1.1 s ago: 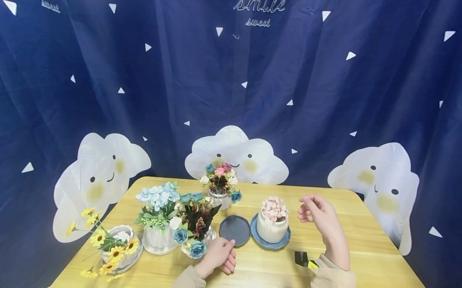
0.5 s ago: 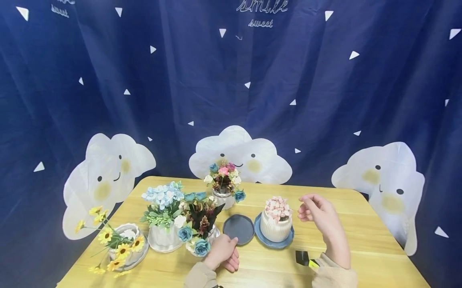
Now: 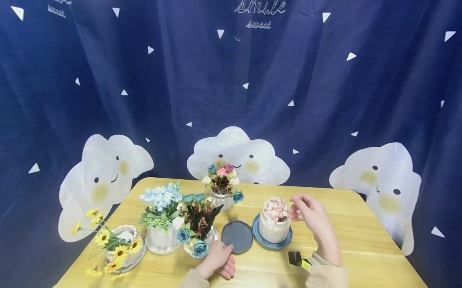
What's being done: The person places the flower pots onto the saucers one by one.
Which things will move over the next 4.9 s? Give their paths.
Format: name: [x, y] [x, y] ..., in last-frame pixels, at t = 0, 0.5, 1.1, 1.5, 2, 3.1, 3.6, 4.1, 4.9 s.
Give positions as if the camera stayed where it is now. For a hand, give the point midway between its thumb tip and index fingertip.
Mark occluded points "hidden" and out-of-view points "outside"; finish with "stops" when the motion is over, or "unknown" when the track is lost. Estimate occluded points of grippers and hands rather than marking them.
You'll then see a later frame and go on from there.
right hand: [292, 200] [260, 200] [239, 201] [229, 204] [222, 196] [219, 191] [219, 192] [222, 189] [227, 188]

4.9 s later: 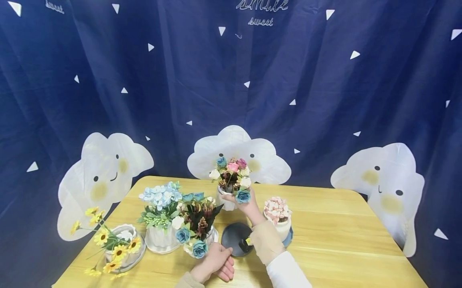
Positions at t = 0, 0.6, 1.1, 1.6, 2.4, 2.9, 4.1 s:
white pot with pink, blue and cream roses: [231, 185] [236, 188] hidden hidden [238, 215] [238, 220] [239, 225]

